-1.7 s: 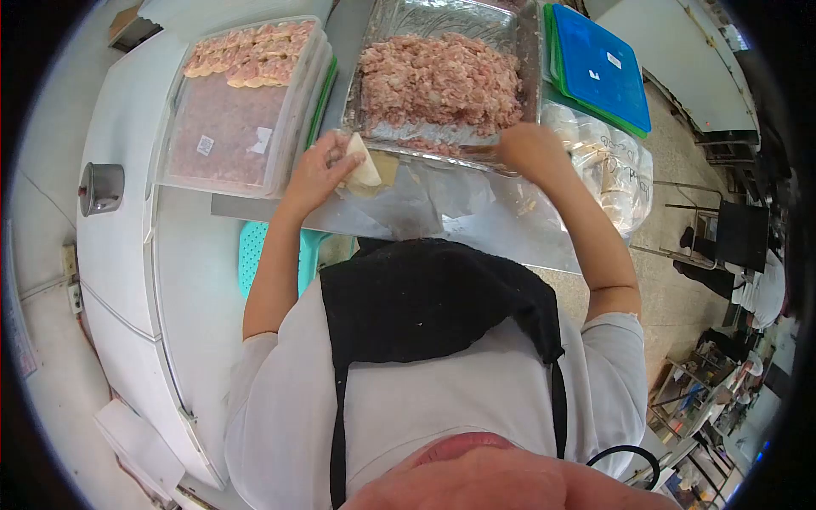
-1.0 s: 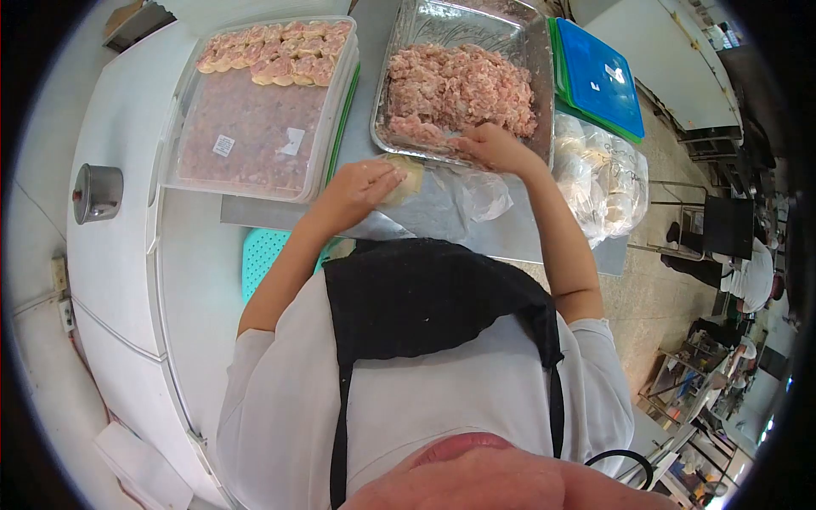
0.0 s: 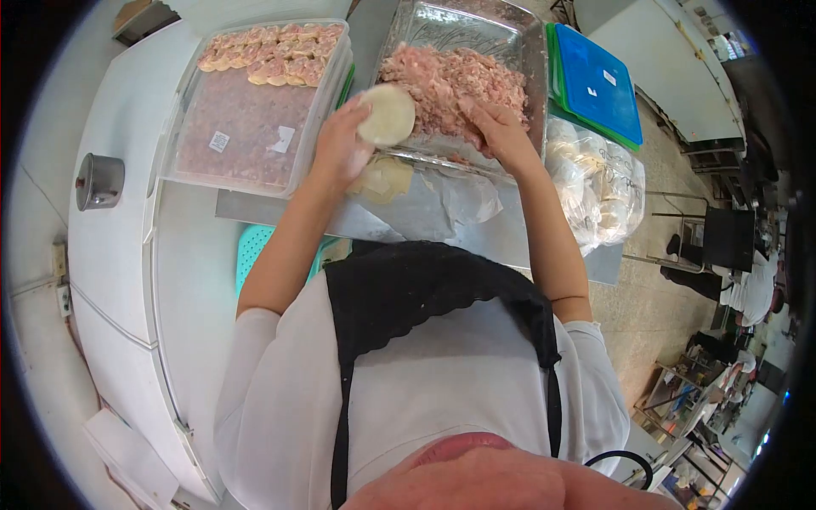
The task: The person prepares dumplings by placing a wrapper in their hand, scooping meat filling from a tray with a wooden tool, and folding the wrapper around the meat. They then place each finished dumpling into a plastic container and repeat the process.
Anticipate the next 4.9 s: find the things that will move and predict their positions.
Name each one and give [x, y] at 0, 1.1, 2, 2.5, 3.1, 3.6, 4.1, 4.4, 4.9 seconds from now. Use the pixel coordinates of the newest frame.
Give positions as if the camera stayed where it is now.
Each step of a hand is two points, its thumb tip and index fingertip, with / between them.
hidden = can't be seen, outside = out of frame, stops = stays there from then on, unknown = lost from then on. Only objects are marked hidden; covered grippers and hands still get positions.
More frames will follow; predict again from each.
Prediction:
wooden filling spatula: [455, 101] [524, 95] [534, 113] [403, 122] [366, 118] [451, 151] [422, 123] [431, 145] [452, 143]
pale dumpling wrapper: [385, 115] [492, 85] [461, 97] [357, 105] [228, 100] [243, 72] stops
left hand: [367, 98]/[383, 90] [504, 93]/[502, 44] [482, 122]/[480, 84] [380, 135]/[373, 95] [233, 119]/[229, 91] [248, 71]/[238, 33] [383, 180]/[389, 161] [402, 182]/[397, 171] [377, 155]/[376, 152]
right hand: [464, 103]/[453, 119] [557, 121]/[542, 122] [558, 134]/[553, 122] [461, 144]/[461, 116] [397, 150]/[402, 130] [477, 179]/[480, 169] [445, 133]/[436, 124] [451, 146]/[441, 140] [474, 143]/[478, 145]

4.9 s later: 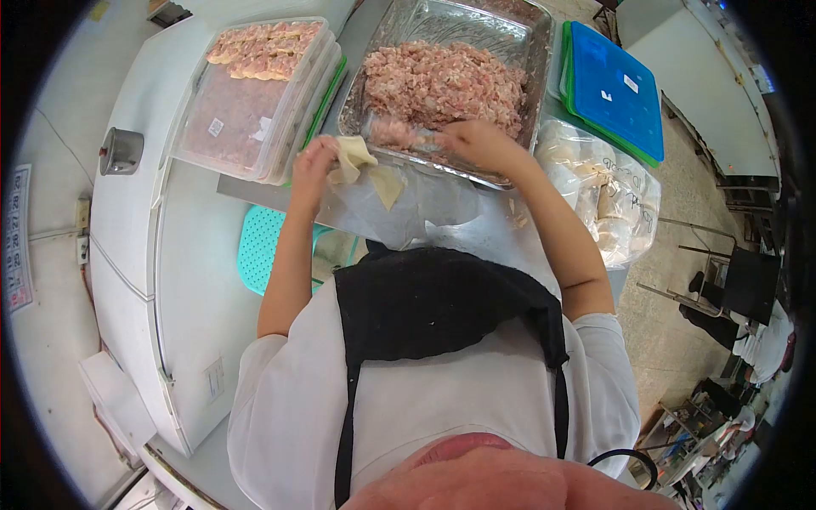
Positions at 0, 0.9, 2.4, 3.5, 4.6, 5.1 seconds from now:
wooden filling spatula: [421, 138] [391, 102] [464, 78] [485, 91] [343, 135] [401, 165]
pale dumpling wrapper: [352, 157] [361, 114] [405, 75] [417, 89] [230, 96] [229, 65]
left hand: [340, 147]/[344, 144] [334, 112]/[355, 88] [397, 40]/[417, 27] [450, 100]/[451, 78] [229, 113]/[233, 89] [231, 67]/[219, 37]
right hand: [443, 138]/[451, 142] [386, 115]/[398, 122] [507, 112]/[502, 99] [534, 126]/[528, 117] [367, 173]/[380, 148] [398, 210]/[415, 190]

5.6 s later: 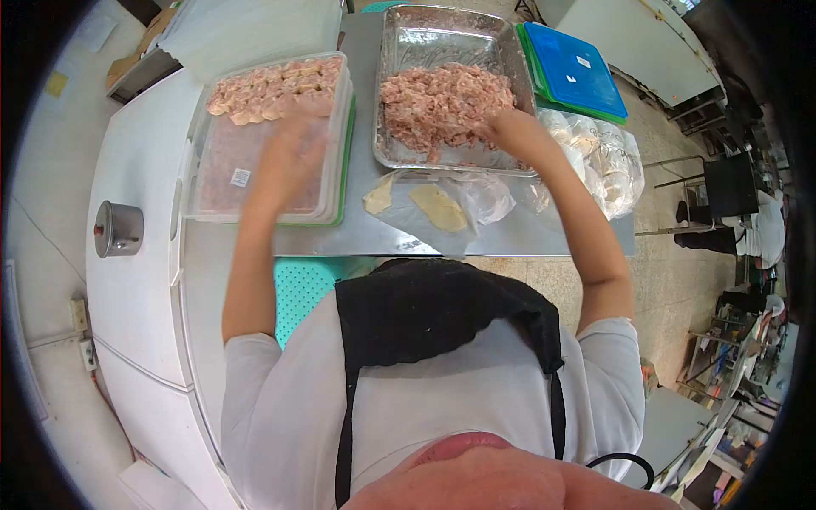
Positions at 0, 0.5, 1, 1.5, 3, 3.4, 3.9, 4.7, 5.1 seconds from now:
wooden filling spatula: [473, 131] [474, 139] [448, 138] [449, 148] [480, 88] [479, 110] [520, 104] [492, 118] [454, 128]
pale dumpling wrapper: [437, 207] [453, 207] [419, 184] [416, 173] [459, 70] [459, 90] [488, 66] [459, 106] [417, 131]
left hand: [326, 135]/[326, 110] [459, 203]/[453, 193] [423, 178]/[416, 179] [412, 161]/[402, 156] [414, 50]/[440, 45] [408, 70]/[441, 67] [485, 73]/[457, 51] [468, 123]/[451, 97] [431, 154]/[433, 119]
right hand: [481, 126]/[498, 130] [496, 141]/[499, 141] [466, 136]/[473, 138] [462, 150]/[473, 151] [514, 115]/[505, 100] [519, 126]/[509, 107] [540, 103]/[527, 102] [530, 127]/[522, 115] [499, 143]/[489, 127]

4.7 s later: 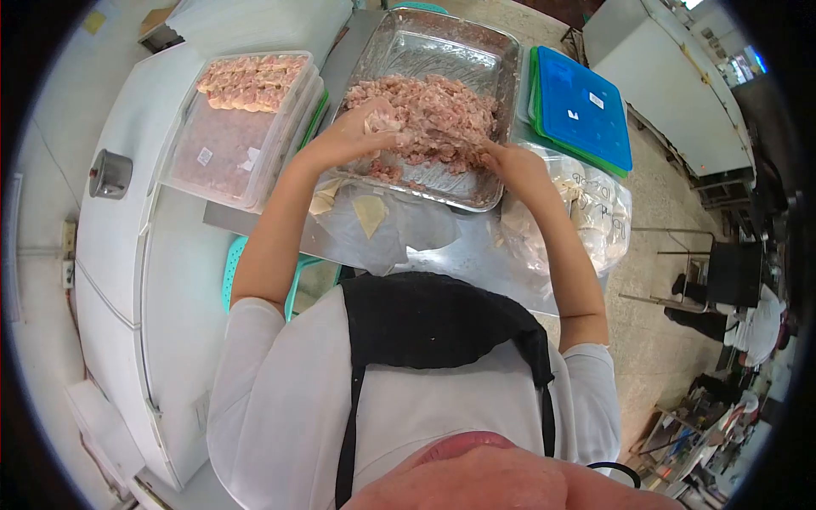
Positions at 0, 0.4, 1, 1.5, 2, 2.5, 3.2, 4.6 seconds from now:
wooden filling spatula: [449, 140] [346, 150] [219, 157] [384, 199] [411, 194] [485, 178] [428, 175] [380, 150]
pale dumpling wrapper: [381, 124] [291, 153] [169, 165] [176, 110] [185, 109] [211, 99] stops
pale dumpling wrapper: [370, 213] [370, 213] [370, 213] [370, 213] [370, 213] [370, 213] [371, 208] [321, 217]
left hand: [396, 143]/[394, 112] [323, 174]/[337, 137] [212, 167]/[210, 138] [198, 107]/[193, 83] [196, 105]/[195, 78] [216, 108]/[223, 81] [375, 211]/[370, 203] [291, 186]/[326, 189]
right hand: [490, 158]/[486, 143] [386, 173]/[387, 152] [242, 187]/[251, 161] [380, 246]/[390, 234] [413, 240]/[419, 227] [497, 179]/[511, 189] [455, 180]/[455, 182] [397, 159]/[399, 167]

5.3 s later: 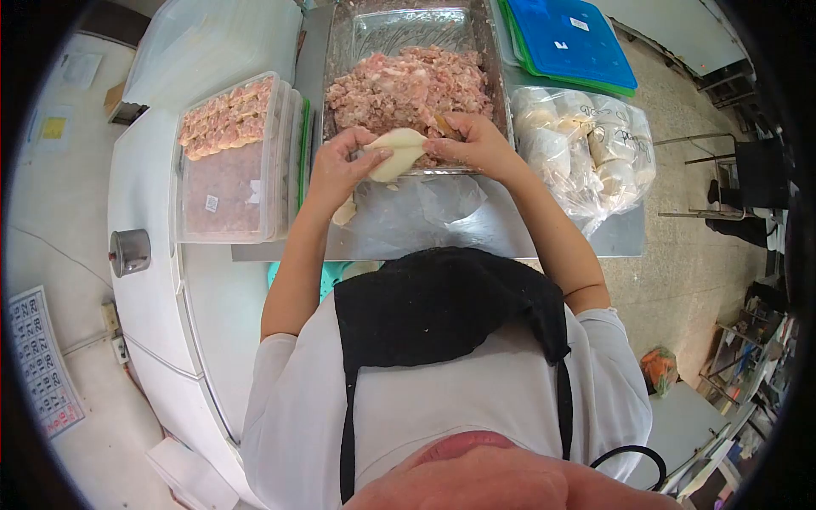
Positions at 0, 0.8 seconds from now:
wooden filling spatula: [440, 121] [396, 108]
pale dumpling wrapper: [395, 153] [363, 112]
left hand: [388, 147]/[381, 145] [308, 91]/[359, 75]
right hand: [428, 144]/[433, 145] [443, 121]/[443, 104]

